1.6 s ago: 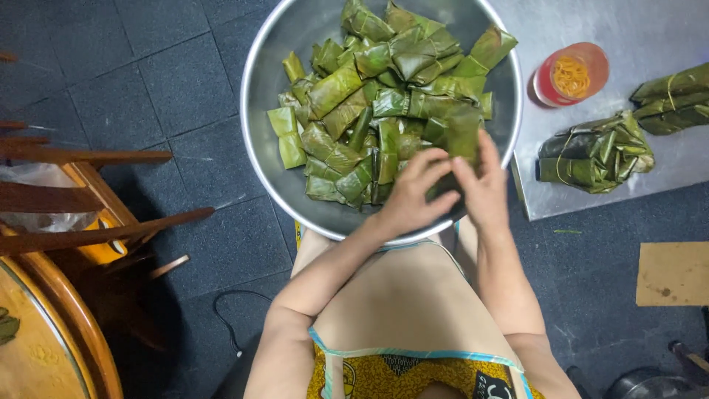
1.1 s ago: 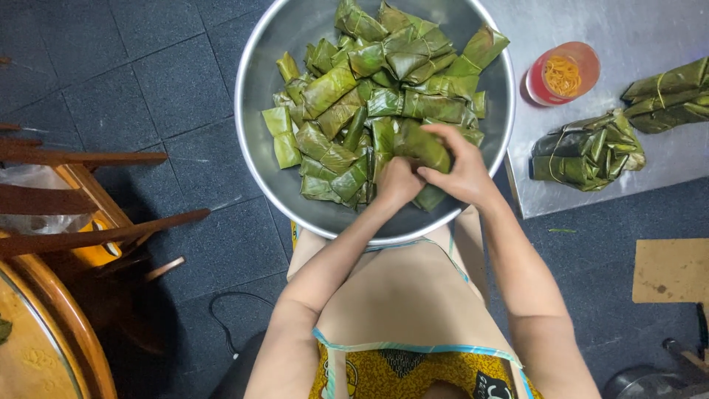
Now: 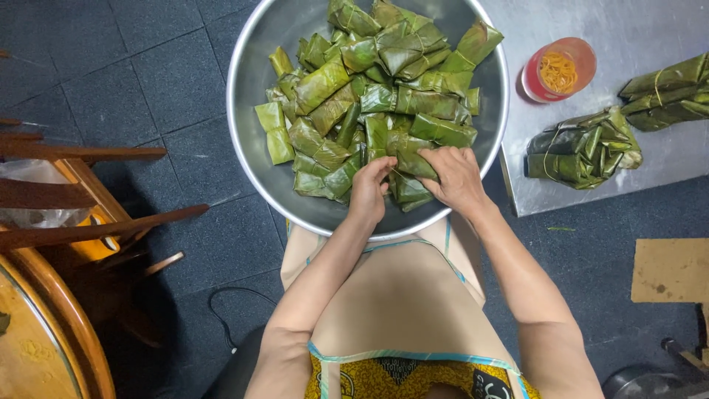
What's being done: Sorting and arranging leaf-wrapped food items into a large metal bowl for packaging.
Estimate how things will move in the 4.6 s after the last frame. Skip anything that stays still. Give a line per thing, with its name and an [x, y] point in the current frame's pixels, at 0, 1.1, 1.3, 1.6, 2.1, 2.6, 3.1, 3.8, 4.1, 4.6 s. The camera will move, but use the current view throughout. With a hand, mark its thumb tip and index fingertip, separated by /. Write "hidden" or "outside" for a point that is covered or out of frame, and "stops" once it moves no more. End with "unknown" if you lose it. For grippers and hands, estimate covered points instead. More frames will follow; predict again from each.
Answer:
banded bundle of leaf packets: [410, 188] [422, 185] [415, 177] [417, 178] [379, 169] [362, 180] [328, 192] [368, 181] [404, 187] [407, 184]
green leaf-wrapped packet: [413, 155] [429, 164] hidden hidden hidden hidden hidden hidden hidden hidden
green leaf-wrapped packet: [413, 48] [413, 48] [413, 48] [413, 48] [413, 48] [413, 48] [413, 48] [403, 45] [465, 40] [470, 144]
left hand: [387, 160]/[396, 164] [403, 155]/[395, 145] [419, 190]/[400, 161] [406, 205]/[395, 167] [349, 146]/[382, 138] [335, 151]/[361, 135] [310, 168]/[336, 158] [344, 157]/[348, 152] [387, 164]/[387, 159] [399, 185]/[397, 174]
right hand: [418, 174]/[420, 154] [433, 171]/[451, 132] [422, 170]/[431, 143] [417, 207]/[434, 141] [374, 206]/[382, 139] [354, 207]/[355, 150] [316, 232]/[316, 171] [407, 69]/[410, 39] [483, 35]/[479, 30] [486, 158]/[490, 137]

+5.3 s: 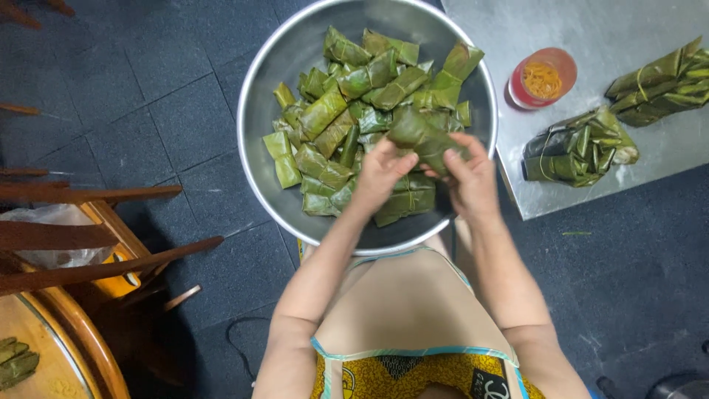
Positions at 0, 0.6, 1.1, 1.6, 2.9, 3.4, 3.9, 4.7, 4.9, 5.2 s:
green leaf-wrapped packet: [427, 141] [392, 164] [384, 170] [369, 159] [361, 203] [354, 201] [354, 234] [348, 218] [378, 179] [367, 159]
left hand: [419, 155]/[414, 132] [383, 145]/[399, 134] [383, 152]/[401, 145] [374, 150]/[379, 134] [382, 214]/[397, 203] [366, 235]/[386, 210] [347, 225]/[372, 216] [347, 217]/[355, 212] [382, 189]/[375, 178] [371, 141]/[365, 146]
right hand: [448, 152]/[451, 134] [406, 152]/[406, 151] [403, 159]/[403, 162] [459, 191]/[427, 176] [474, 126]/[457, 141] [489, 149]/[487, 167] [518, 142]/[524, 167] [492, 136]/[498, 160] [423, 179]/[396, 151] [390, 194]/[378, 180]

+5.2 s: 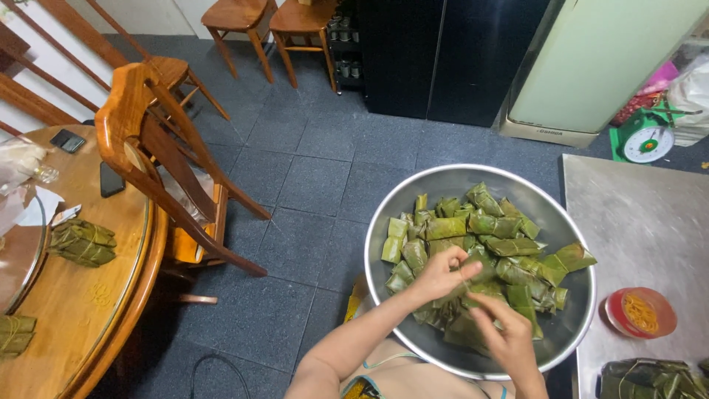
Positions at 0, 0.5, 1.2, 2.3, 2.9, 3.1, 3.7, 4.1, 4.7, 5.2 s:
banded bundle of leaf packets: [468, 330] [468, 330] [468, 330] [481, 329] [473, 322] [479, 320] [490, 322] [491, 319] [480, 324] [480, 317]
green leaf-wrapped packet: [471, 277] [487, 295] [544, 306] [533, 360] [516, 351] [512, 348] [498, 346] [485, 343] [475, 348] hidden
left hand: [480, 266]/[469, 269] [492, 301]/[495, 286] [529, 315]/[536, 294] [473, 322]/[475, 322] [460, 322]/[457, 323] [474, 330]/[459, 327] [482, 347]/[474, 302] [486, 356]/[485, 296] [472, 353]/[481, 305] [455, 306]/[454, 302]
right hand: [473, 314]/[468, 298] [492, 302]/[491, 306] [545, 321]/[549, 303] [541, 371]/[540, 351] [514, 362]/[519, 343] [508, 357]/[515, 339] [492, 361]/[494, 344] [476, 355]/[484, 339] [466, 359]/[480, 349] [515, 328]/[537, 320]

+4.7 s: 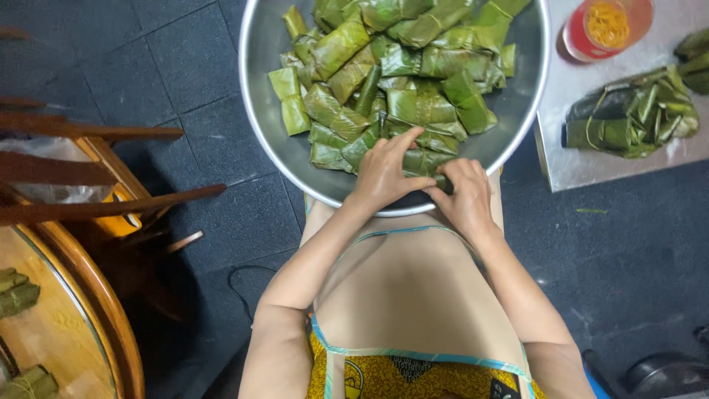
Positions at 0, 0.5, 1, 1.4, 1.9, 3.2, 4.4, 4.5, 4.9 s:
banded bundle of leaf packets: [427, 155] [424, 153] [428, 153] [424, 156] [423, 156] [398, 138] [405, 137] [406, 140] [414, 142]
green leaf-wrapped packet: [469, 103] [468, 95] [482, 120] [459, 155] [442, 157] hidden hidden hidden hidden
left hand: [430, 187]/[422, 130] [394, 148]/[391, 144] [429, 157]/[421, 160] [420, 152]/[420, 151] [425, 162]/[422, 164] [303, 101]/[345, 83] [349, 103]/[383, 84] [354, 105]/[388, 86] [367, 107]/[399, 91]
right hand: [428, 190]/[438, 174] [471, 124]/[491, 104] [488, 130]/[498, 111] [465, 152]/[469, 137] [433, 145]/[439, 143] [419, 137]/[425, 101] [425, 193]/[429, 150] [421, 194]/[435, 153] [421, 162]/[448, 167]

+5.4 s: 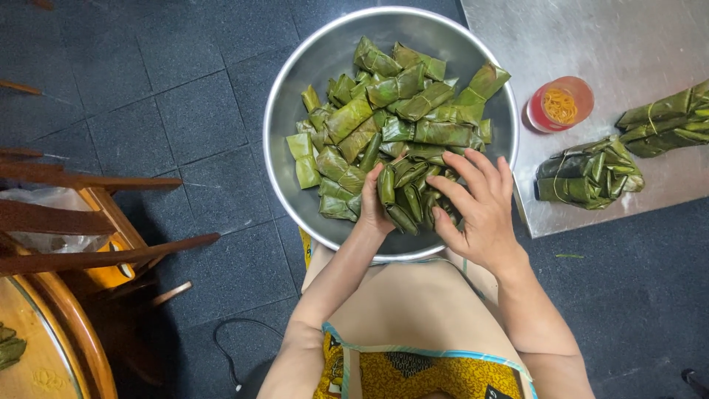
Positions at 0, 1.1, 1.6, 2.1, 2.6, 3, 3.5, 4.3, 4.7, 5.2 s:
banded bundle of leaf packets: [419, 194] [477, 197] [621, 147] [613, 90] [624, 91] stops
pale green leaf-wrapped packet: hidden [636, 168] [636, 168] [636, 168] [618, 159] [669, 193] [451, 229] [423, 212] [417, 207] [416, 209]
left hand: [382, 161]/[405, 151] [443, 169]/[453, 153] [468, 139]/[472, 108] [229, 218]/[237, 204] [274, 186]/[274, 177] [394, 192]/[396, 180] [443, 228]/[436, 220] [413, 210]/[409, 202] [412, 212]/[408, 196] [409, 209]/[404, 195]
right hand: [433, 208]/[429, 180] [485, 234]/[535, 153] [670, 153]/[637, 139] [601, 61]/[636, 57] [609, 170]/[637, 167] [634, 207]/[665, 206] [464, 248]/[475, 202] [430, 212]/[438, 196] [420, 213]/[424, 196] [417, 217]/[425, 199]

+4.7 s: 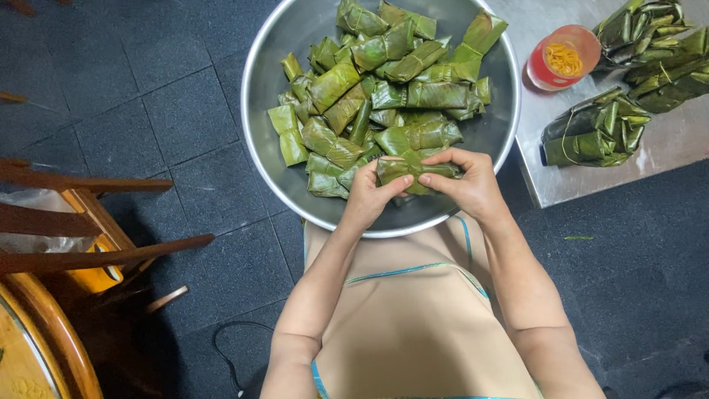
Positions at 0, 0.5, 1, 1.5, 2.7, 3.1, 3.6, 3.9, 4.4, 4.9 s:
pale green leaf-wrapped packet: [417, 172] [416, 176] [400, 159] [427, 170] [487, 203] [493, 203] [601, 194] [639, 148] hidden hidden
green leaf-wrapped packet: [394, 141] [394, 141] [394, 141] [394, 141] [394, 141] [394, 141] [394, 141] [396, 144] [398, 149] [400, 172]
left hand: [412, 179]/[406, 163] [408, 177]/[402, 163] [390, 153]/[396, 155] [427, 184]/[424, 167] [488, 190]/[484, 181] [477, 177]/[478, 181] [482, 189]/[485, 170] [419, 168]/[422, 156] [368, 186]/[358, 152] [360, 184]/[348, 171]
right hand: [419, 179]/[423, 160] [417, 185]/[424, 166] [404, 168]/[412, 141] [431, 179]/[432, 171] [481, 216]/[493, 194] [481, 224]/[494, 199] [601, 212]/[606, 204] [631, 168]/[655, 160] [412, 169]/[422, 132] [394, 192]/[409, 148]

